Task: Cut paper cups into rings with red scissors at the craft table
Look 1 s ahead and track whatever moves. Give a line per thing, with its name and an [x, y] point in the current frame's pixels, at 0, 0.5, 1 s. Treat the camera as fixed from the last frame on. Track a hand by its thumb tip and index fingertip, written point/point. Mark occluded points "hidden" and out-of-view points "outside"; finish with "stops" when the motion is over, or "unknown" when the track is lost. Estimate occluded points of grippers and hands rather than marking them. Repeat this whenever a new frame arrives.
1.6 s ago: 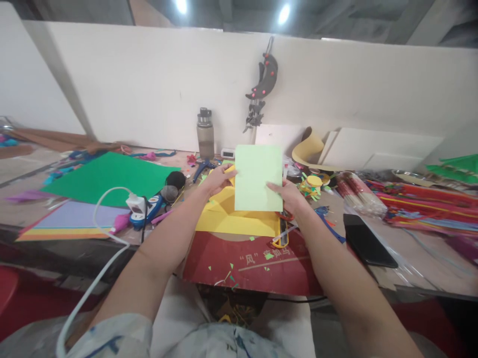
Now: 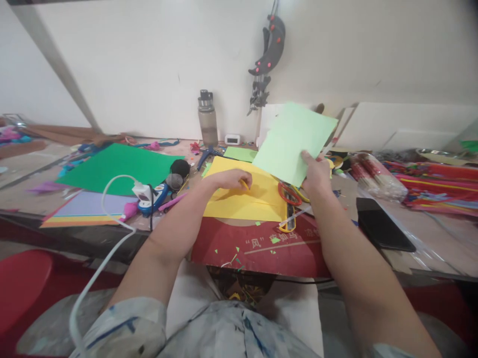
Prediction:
light green paper sheet: [294, 143] [283, 155] [250, 190]
left hand: [243, 190]/[247, 187] [248, 184]/[248, 185] [249, 176]/[251, 171]
right hand: [303, 152]/[305, 150] [292, 158]/[294, 154] [266, 180]/[268, 184]

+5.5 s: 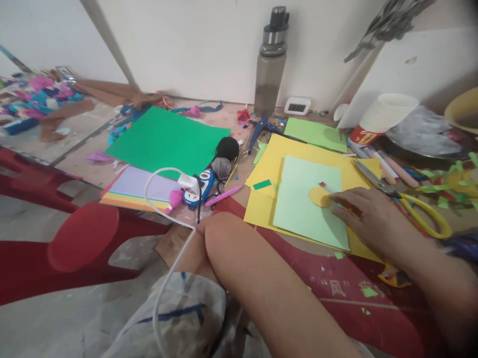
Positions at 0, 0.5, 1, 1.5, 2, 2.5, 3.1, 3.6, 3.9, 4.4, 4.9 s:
translucent water bottle with black cap: [270, 68] [270, 68] [270, 68] [265, 67] [264, 50] [352, 24] [399, 138] [407, 138] [406, 156] [402, 147] [408, 152]
right hand: [331, 205]/[328, 200] [331, 205]/[327, 199] [357, 190]/[343, 190] [351, 190]/[339, 192] [346, 190]/[335, 189] [393, 183]/[378, 171] [437, 164]/outside outside/[470, 103] [477, 149]/outside outside/[470, 106] outside

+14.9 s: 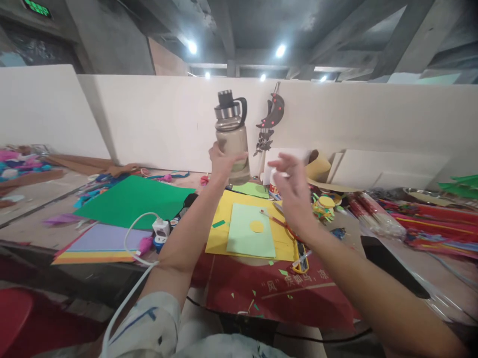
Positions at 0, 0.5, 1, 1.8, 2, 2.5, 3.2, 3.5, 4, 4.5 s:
small yellow paper circle: [256, 226] [256, 226] [256, 226] [256, 226] [256, 226] [256, 226] [259, 224] [259, 223] [261, 221] [263, 216]
translucent water bottle with black cap: hidden [222, 143] [217, 154] [221, 156] stops
right hand: [276, 174]/[279, 153] [248, 234]/[243, 221] [241, 247]/[235, 234] [247, 229]/[243, 235] [274, 202]/[267, 208] [275, 204]/[272, 204] [258, 228]/[257, 218] [257, 229]/[256, 219] [258, 215]/[262, 215] [264, 209]/[266, 213]

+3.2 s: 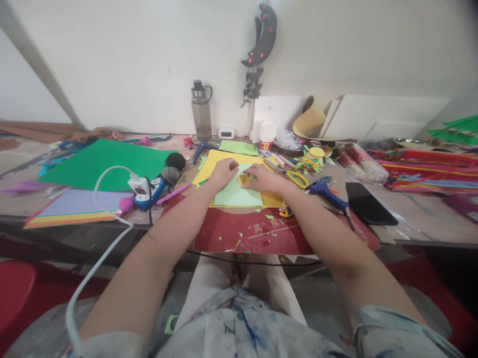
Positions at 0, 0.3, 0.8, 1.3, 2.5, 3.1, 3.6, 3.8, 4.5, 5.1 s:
small yellow paper circle: [245, 180] [244, 179] [246, 175] [248, 170] [266, 182] hidden hidden hidden hidden hidden
left hand: [237, 169]/[238, 168] [237, 169]/[237, 170] [247, 169]/[243, 171] [245, 164]/[240, 171] [231, 172]/[224, 160] [230, 170]/[225, 163] [229, 170]/[224, 165] [228, 168]/[224, 164] [230, 170]/[228, 168] [230, 170]/[228, 168]
right hand: [244, 185]/[243, 175] [243, 186]/[242, 176] [244, 171]/[248, 171] [250, 164]/[252, 169] [263, 177]/[260, 179] [260, 163]/[258, 165] [257, 162]/[253, 162] [262, 154]/[258, 154] unknown

